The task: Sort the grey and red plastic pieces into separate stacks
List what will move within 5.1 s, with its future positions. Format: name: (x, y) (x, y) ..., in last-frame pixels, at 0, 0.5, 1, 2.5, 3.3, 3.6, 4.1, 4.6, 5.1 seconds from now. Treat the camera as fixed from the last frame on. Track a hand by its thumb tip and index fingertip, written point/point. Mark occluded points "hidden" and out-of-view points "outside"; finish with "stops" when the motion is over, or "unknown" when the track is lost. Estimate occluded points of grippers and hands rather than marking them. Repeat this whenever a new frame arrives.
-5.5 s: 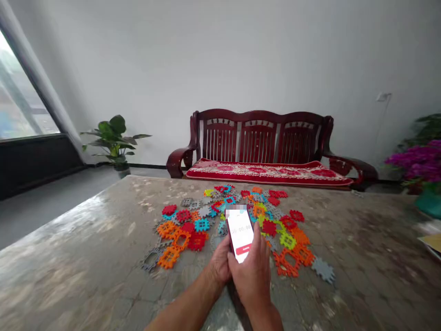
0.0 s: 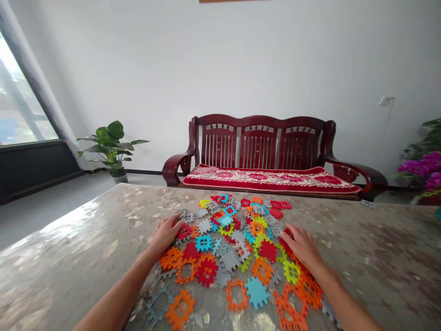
pile of colorful plastic pieces: (233, 246) (234, 256) (233, 256) (228, 246) (223, 242) (223, 239) (225, 234) (227, 239) (230, 235)
right hand: (284, 232)/(285, 225) (274, 232)/(269, 226) (250, 230)/(253, 214) (240, 214)/(240, 208) (206, 292)/(211, 245) (208, 277)/(208, 249) (223, 252)/(216, 252) (233, 220)/(228, 214) (228, 278)/(231, 245)

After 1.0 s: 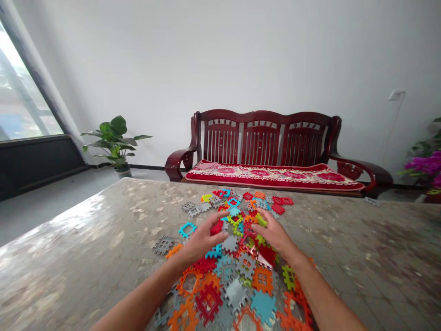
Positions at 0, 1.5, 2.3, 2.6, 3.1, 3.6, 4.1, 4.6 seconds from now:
pile of colorful plastic pieces: (234, 248) (229, 239) (225, 235) (225, 232) (227, 228) (229, 232) (231, 228) (231, 227)
left hand: (229, 237)/(230, 214) (225, 222)/(227, 206) outside/(195, 279) (196, 305)/(202, 263) (210, 273)/(222, 259) (216, 225)/(223, 218) (219, 254)/(221, 235) (211, 245)/(220, 242)
right hand: (252, 224)/(255, 209) (241, 209)/(242, 203) (209, 281)/(213, 238) (211, 268)/(211, 242) (225, 245)/(218, 245) (235, 214)/(230, 208) (230, 269)/(232, 238) (243, 251)/(236, 247)

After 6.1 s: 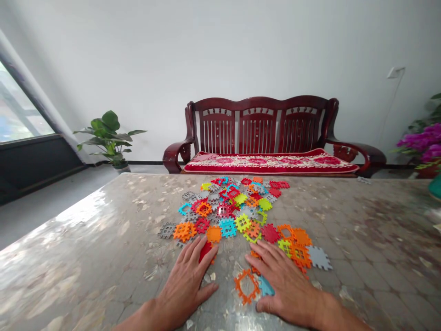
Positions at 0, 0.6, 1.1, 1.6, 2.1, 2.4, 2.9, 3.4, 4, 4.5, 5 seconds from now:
solid light blue plastic piece: (266, 286) (266, 286) (266, 286) (266, 286) (266, 286) (270, 275) (267, 265) (264, 266) (257, 258) (247, 248) (228, 228)
left hand: (212, 283)/(219, 248) (218, 258)/(221, 246) (216, 254)/(217, 242) (215, 221)/(216, 207) outside/(280, 280) (272, 303)/(272, 259) (265, 286)/(268, 247) (268, 289)/(262, 252) (259, 278)/(266, 261) (238, 253)/(247, 250) (216, 204)/(219, 194)
right hand: (259, 313)/(246, 257) (250, 265)/(247, 253) (252, 235)/(256, 235) (262, 206)/(261, 200) (297, 270)/(282, 226) (290, 259)/(278, 223) (286, 253)/(276, 223) (285, 244)/(276, 233) (288, 242)/(276, 238) (270, 218)/(260, 206) (244, 198)/(243, 187)

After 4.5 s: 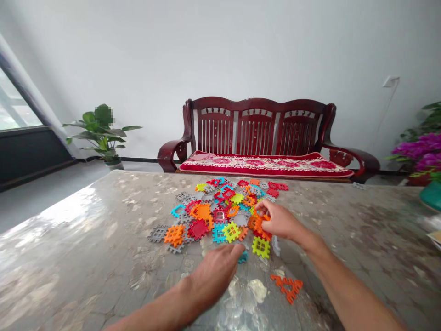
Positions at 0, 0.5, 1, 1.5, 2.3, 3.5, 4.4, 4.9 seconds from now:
solid light blue plastic piece: (242, 256) (223, 234) (207, 215) stops
left hand: (232, 260)/(242, 257) (211, 207)/(214, 196) (242, 263)/(245, 236) (234, 251)/(238, 248) (220, 209)/(224, 214) (182, 206)/(180, 196) (217, 187)/(218, 184) (216, 179)/(216, 180)
right hand: (267, 224)/(257, 210) (241, 201)/(240, 190) (260, 256)/(259, 216) (260, 256)/(256, 217) (252, 217)/(253, 211) (266, 240)/(258, 240) (260, 188)/(259, 187) (261, 183)/(259, 194)

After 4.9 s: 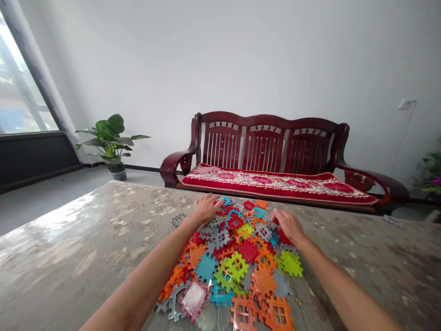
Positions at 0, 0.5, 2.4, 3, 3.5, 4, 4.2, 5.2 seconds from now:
pile of colorful plastic pieces: (233, 256) (231, 256) (229, 267) (231, 268) (231, 273) (231, 279) stops
left hand: (221, 202)/(220, 201) (234, 213)/(233, 205) (225, 220)/(219, 205) (229, 227)/(227, 219) (233, 225)/(233, 214) (225, 254)/(234, 230) (222, 225)/(225, 218) (221, 220)/(225, 218)
right hand: (274, 210)/(271, 223) (258, 208)/(256, 206) (245, 225)/(238, 205) (245, 227)/(241, 216) (245, 221)/(241, 220) (264, 233)/(251, 225) (252, 223)/(248, 209) (243, 219)/(240, 217)

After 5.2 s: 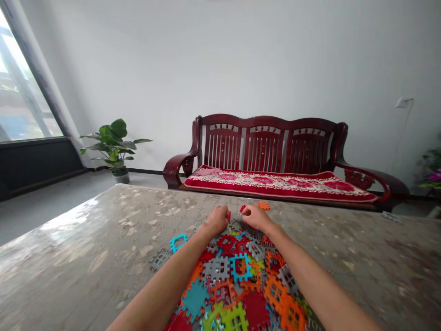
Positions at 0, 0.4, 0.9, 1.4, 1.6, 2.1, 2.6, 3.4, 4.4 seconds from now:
pile of colorful plastic pieces: (235, 273) (235, 279) (236, 279) (233, 278) (234, 277) (234, 279) (233, 281) (234, 286) (238, 290)
left hand: (224, 219)/(228, 217) (225, 221)/(230, 217) (237, 216)/(235, 220) (238, 226)/(239, 220) (237, 225)/(239, 224) (237, 232)/(236, 223) (237, 223)/(239, 219) (205, 225)/(207, 220) outside/(266, 326)
right hand: (245, 218)/(243, 216) (256, 214)/(249, 211) (262, 214)/(257, 214) (246, 215)/(242, 212) (248, 215)/(245, 208) (261, 211)/(257, 205) (259, 214)/(257, 212) (262, 225)/(261, 224) (272, 327)/(264, 280)

